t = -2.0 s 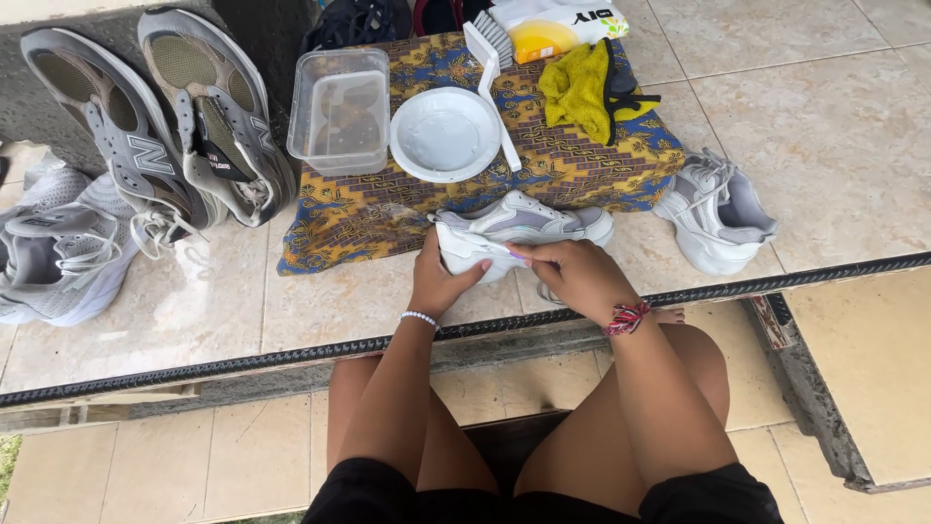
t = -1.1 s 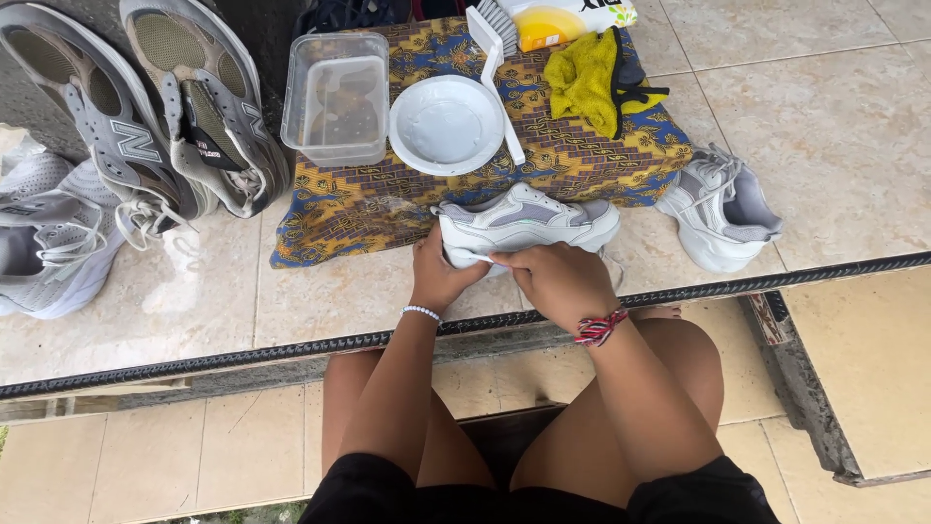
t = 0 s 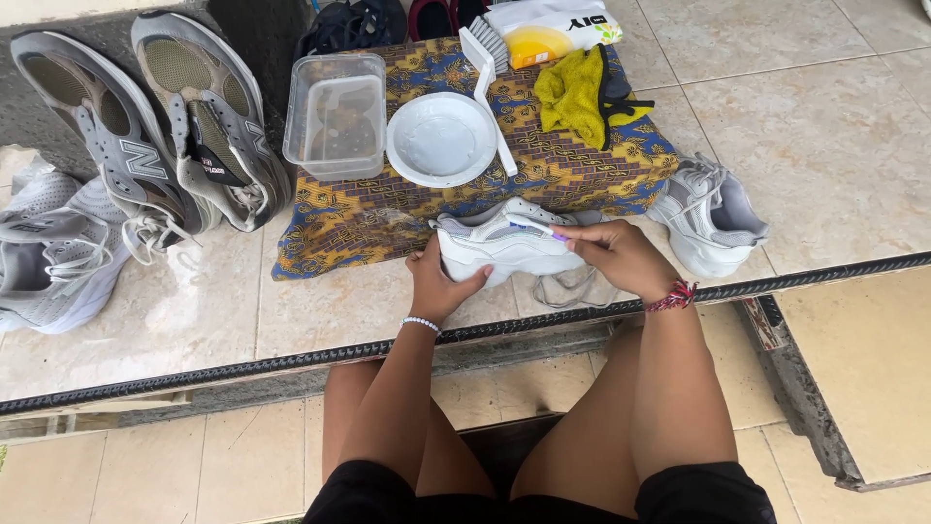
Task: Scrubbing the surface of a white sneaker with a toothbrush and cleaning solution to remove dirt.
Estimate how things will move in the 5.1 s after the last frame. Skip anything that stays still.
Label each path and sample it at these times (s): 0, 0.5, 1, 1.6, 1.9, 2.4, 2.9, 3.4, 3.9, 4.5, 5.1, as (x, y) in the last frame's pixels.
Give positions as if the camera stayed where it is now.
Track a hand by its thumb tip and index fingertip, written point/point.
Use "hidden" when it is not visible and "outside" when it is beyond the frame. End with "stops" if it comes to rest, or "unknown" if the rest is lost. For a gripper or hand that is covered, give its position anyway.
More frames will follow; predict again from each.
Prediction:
purple and white toothbrush: (553, 233) (530, 248) (525, 254) (485, 188) (421, 145) (335, 144) (349, 147) (398, 115) (396, 132) (507, 212) (514, 230)
left hand: (495, 275)/(458, 246) (495, 280)/(455, 244) (489, 280)/(458, 234) (488, 277)/(455, 222) (487, 275)/(452, 222) (490, 274)/(449, 220) (490, 276)/(451, 220) (484, 277)/(451, 222) (486, 280)/(460, 232) (474, 272)/(472, 221) (460, 272)/(469, 238)
right hand: (569, 242)/(550, 227) (550, 258)/(532, 245) (550, 270)/(531, 248) (509, 206)/(495, 191) (450, 155)/(439, 151) (365, 164)/(348, 148) (372, 157)/(377, 159) (419, 115)/(416, 118) (426, 131)/(411, 130) (520, 190)/(551, 226) (521, 212)/(548, 236)

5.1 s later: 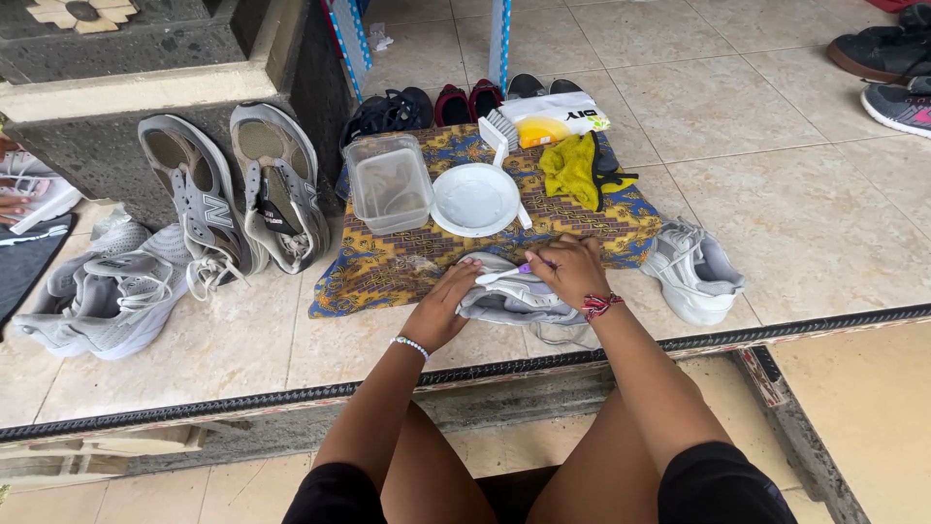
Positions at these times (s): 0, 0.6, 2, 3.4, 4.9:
purple and white toothbrush: (521, 269) (512, 273) (495, 280) (482, 290) (528, 270)
left hand: (475, 305)/(484, 274) (470, 304)/(473, 261) (459, 289)/(468, 260) (460, 295)/(469, 263) (462, 304)/(446, 284)
right hand: (527, 254)/(550, 276) (513, 254)/(537, 258) (509, 258)/(519, 268) (478, 272)/(512, 271) (530, 254)/(557, 268)

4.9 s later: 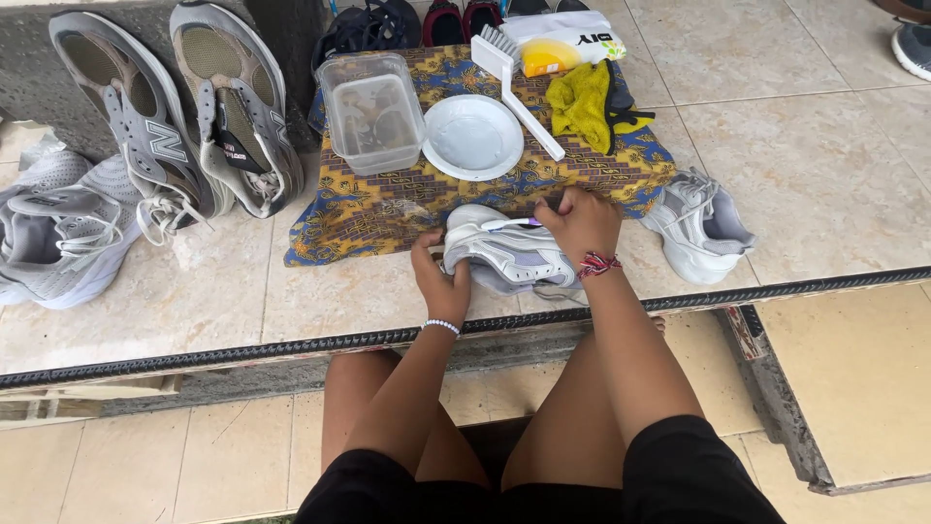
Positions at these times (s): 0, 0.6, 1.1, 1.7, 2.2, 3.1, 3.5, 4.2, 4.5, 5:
white sneaker: (518, 253) (517, 250) (511, 242) (523, 254) (541, 261) (511, 264) (538, 270) (520, 269) (525, 271) (527, 261)
purple and white toothbrush: (529, 223) (524, 219) (491, 208) (420, 207) (420, 224) (388, 182) (344, 194) (388, 152) (501, 232) (514, 236)
clear plastic container: (372, 112) (372, 112) (372, 112) (372, 112) (372, 112) (360, 120) stops
left hand: (456, 258)/(439, 236) (491, 228)/(495, 241) (503, 245)/(508, 229) (509, 262)/(509, 238) (516, 269)/(509, 240) (516, 280)/(510, 280) (512, 282)/(513, 298) (519, 274)/(507, 289) (528, 268)/(507, 273) (525, 260)/(511, 292)
right hand: (533, 205)/(561, 221) (530, 198)/(559, 216) (493, 234)/(514, 212) (442, 185)/(444, 176) (450, 192)/(449, 191) (415, 182)/(403, 146) (380, 185)/(383, 181) (417, 133)/(437, 157) (506, 214)/(534, 226) (518, 210)/(546, 221)

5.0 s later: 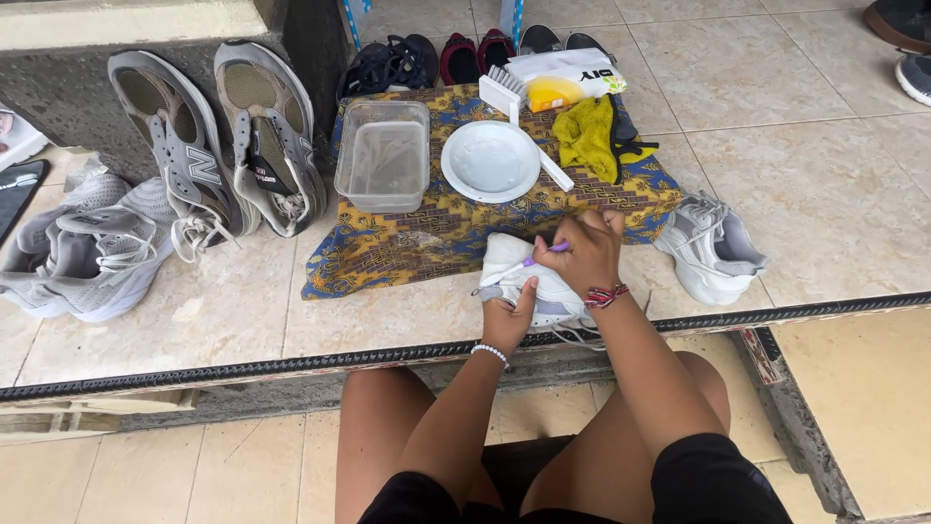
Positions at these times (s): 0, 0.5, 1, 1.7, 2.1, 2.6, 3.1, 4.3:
purple and white toothbrush: (529, 261) (516, 286) (518, 274) (535, 249) (537, 251) (536, 250) (511, 269) (557, 249)
left hand: (539, 284)/(525, 314) (535, 289)/(527, 317) (534, 298)/(516, 295) (535, 289)/(526, 316) (535, 295)/(523, 297) (536, 285)/(528, 304) (536, 284)/(525, 312) (551, 296)/(520, 332)
right hand: (533, 235)/(560, 247) (518, 256)/(546, 265) (519, 243)/(550, 250) (543, 222)/(562, 231) (540, 225)/(570, 235) (512, 239)/(555, 242) (497, 253)/(534, 251) (554, 223)/(581, 234)

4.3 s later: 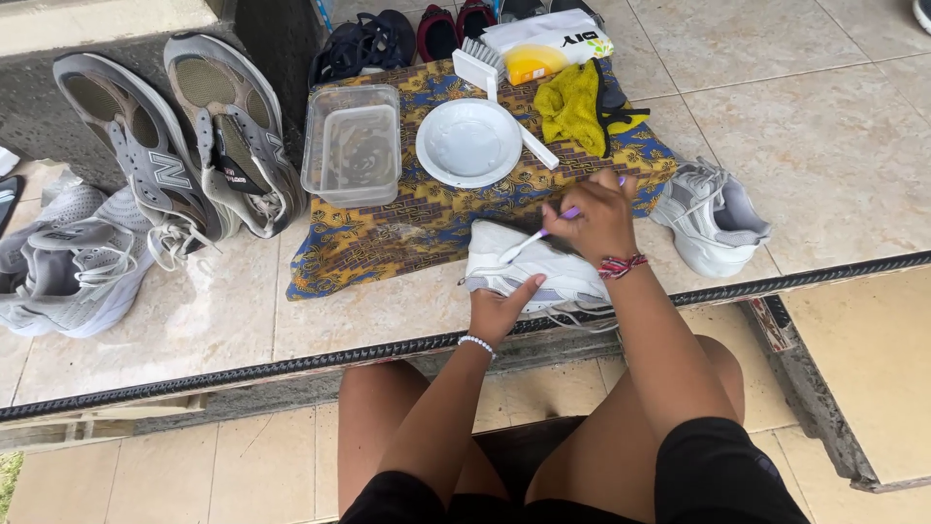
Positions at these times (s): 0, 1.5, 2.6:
white sneaker: (538, 269) (536, 268) (516, 267)
purple and white toothbrush: (544, 231) (553, 217) (511, 262)
left hand: (542, 281)/(512, 320) (535, 276)/(511, 318) (524, 269)/(508, 308)
right hand: (539, 204)/(569, 214) (538, 194)/(575, 209) (508, 233)/(532, 246)

